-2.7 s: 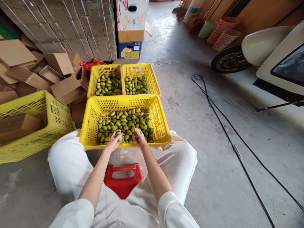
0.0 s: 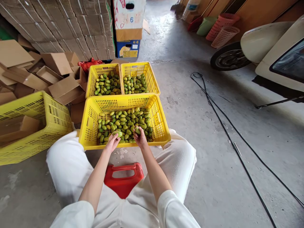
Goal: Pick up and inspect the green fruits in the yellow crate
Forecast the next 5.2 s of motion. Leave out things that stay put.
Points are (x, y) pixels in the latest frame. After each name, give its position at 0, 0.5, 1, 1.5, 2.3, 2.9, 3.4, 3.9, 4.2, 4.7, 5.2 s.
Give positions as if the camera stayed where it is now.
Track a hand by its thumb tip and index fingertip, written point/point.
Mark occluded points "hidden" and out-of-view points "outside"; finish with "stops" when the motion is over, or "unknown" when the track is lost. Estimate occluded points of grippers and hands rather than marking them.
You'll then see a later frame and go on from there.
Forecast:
green mango: (138, 131) (136, 136) (135, 134) (135, 133) (134, 133) (135, 133) (132, 133) (133, 130) (134, 131) (122, 116) hidden
right hand: (138, 126)/(137, 128) (135, 128)/(137, 130) (140, 125)/(136, 129) (132, 131)/(135, 130) (131, 131)/(134, 128) (134, 128)/(137, 129) (133, 128)/(133, 128) (133, 127)/(133, 125) (135, 129)/(136, 125) (127, 111)/(123, 111) (135, 128)/(133, 130)

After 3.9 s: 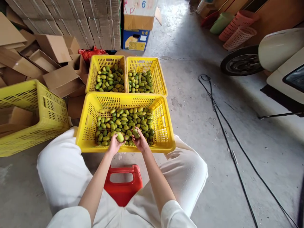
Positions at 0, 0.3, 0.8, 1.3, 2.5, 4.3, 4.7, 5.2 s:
green mango: (136, 134) (136, 134) (124, 117) hidden hidden hidden hidden hidden
yellow-green mango: hidden hidden hidden hidden hidden (120, 141) (120, 137) (120, 126)
yellow mango: hidden hidden hidden hidden hidden hidden (141, 135) (146, 129)
left hand: (119, 133)/(119, 134) (121, 137)/(122, 136) (120, 134)/(121, 136) (115, 132)/(117, 132) (137, 112)/(136, 108) (121, 139)/(122, 138) (121, 137)/(122, 134) (122, 128)/(120, 125)
right hand: (136, 131)/(136, 128) (138, 132)/(138, 128) (131, 111)/(125, 111) (138, 131)/(136, 132) (140, 140)/(139, 142) unknown

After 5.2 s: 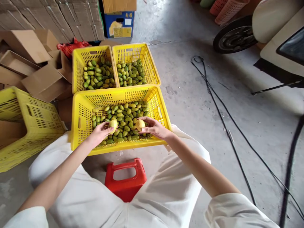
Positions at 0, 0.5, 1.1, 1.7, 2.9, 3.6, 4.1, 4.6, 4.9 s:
yellow-green mango: (113, 126) (112, 121) (116, 123) (118, 123) (120, 126) (116, 124) (119, 125) (116, 124) (115, 124)
yellow mango: (140, 125) (133, 121) (135, 120) (130, 121) (131, 124) (130, 124) stops
left hand: (115, 128)/(112, 124) (114, 121)/(112, 118) (118, 120)/(118, 115) (124, 129)/(121, 116) (125, 132)/(123, 119) (121, 130)/(119, 118) (124, 132)/(121, 118) (122, 128)/(120, 121) (121, 127)/(119, 119)
right hand: (139, 129)/(136, 120) (134, 121)/(133, 116) (134, 118)/(133, 117) (128, 129)/(126, 116) (126, 130)/(127, 122) (125, 131)/(127, 122) (126, 131)/(127, 121) (128, 130)/(123, 119) (128, 129)/(127, 119)

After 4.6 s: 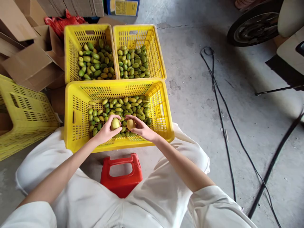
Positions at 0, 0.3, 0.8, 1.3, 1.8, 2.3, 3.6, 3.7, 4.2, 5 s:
yellow mango: (131, 124) (130, 123) (134, 122) (137, 122) (135, 122) (136, 123) (136, 123) (136, 123) (135, 125) (133, 122)
left hand: (122, 128)/(120, 120) (121, 126)/(118, 117) (121, 129)/(120, 114) (120, 129)/(114, 117) (123, 130)/(119, 120) (123, 128)/(119, 115) (123, 127)/(116, 121) (123, 126)/(118, 122) (121, 125)/(114, 121) (120, 121)/(116, 118)
right hand: (129, 131)/(124, 117) (128, 130)/(127, 119) (129, 127)/(128, 116) (131, 124)/(132, 117) (136, 118)/(131, 115) (130, 124)/(133, 120) (129, 127)/(132, 121) (129, 126)/(133, 121) (129, 126)/(127, 120) (130, 123)/(130, 116)

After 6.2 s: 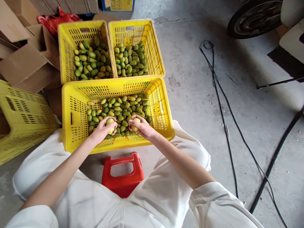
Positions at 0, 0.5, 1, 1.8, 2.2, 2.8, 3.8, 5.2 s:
yellow-green mango: (110, 125) (113, 123) (106, 121) (103, 121) (110, 121) (106, 127) (109, 127) (105, 129)
left hand: (119, 123)/(115, 122) (115, 120)/(115, 117) (116, 120)/(112, 122) (112, 118)/(110, 116) (112, 117)/(110, 116) (117, 119)/(111, 125) (119, 123)/(114, 125) (111, 122)/(107, 120)
right hand: (129, 121)/(133, 120) (132, 117)/(129, 117) (128, 124)/(131, 121) (129, 119)/(134, 116) (131, 117)/(132, 116) (132, 114)/(134, 119) (129, 115)/(134, 122) (130, 119)/(132, 118)

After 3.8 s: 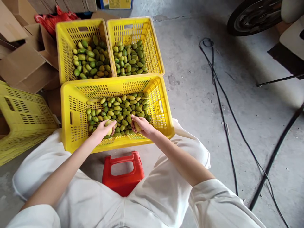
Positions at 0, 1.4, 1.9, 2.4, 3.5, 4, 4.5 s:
yellow-green mango: (108, 127) (105, 128) (104, 124) (107, 125) (103, 124) (102, 125) (104, 124)
yellow mango: (138, 125) (136, 123) (133, 121) (133, 120) (137, 119) (138, 123) (135, 121)
left hand: (119, 122)/(114, 124) (111, 121)/(107, 119) (103, 116)/(104, 117) (116, 122)/(113, 121) (106, 115)/(105, 116) (107, 114)/(104, 119) (111, 116)/(106, 119)
right hand: (129, 114)/(133, 121) (130, 118)/(131, 117) (130, 118)/(131, 114) (132, 113)/(132, 114) (134, 113)/(135, 113) (130, 117)/(135, 118) (132, 115)/(133, 115)

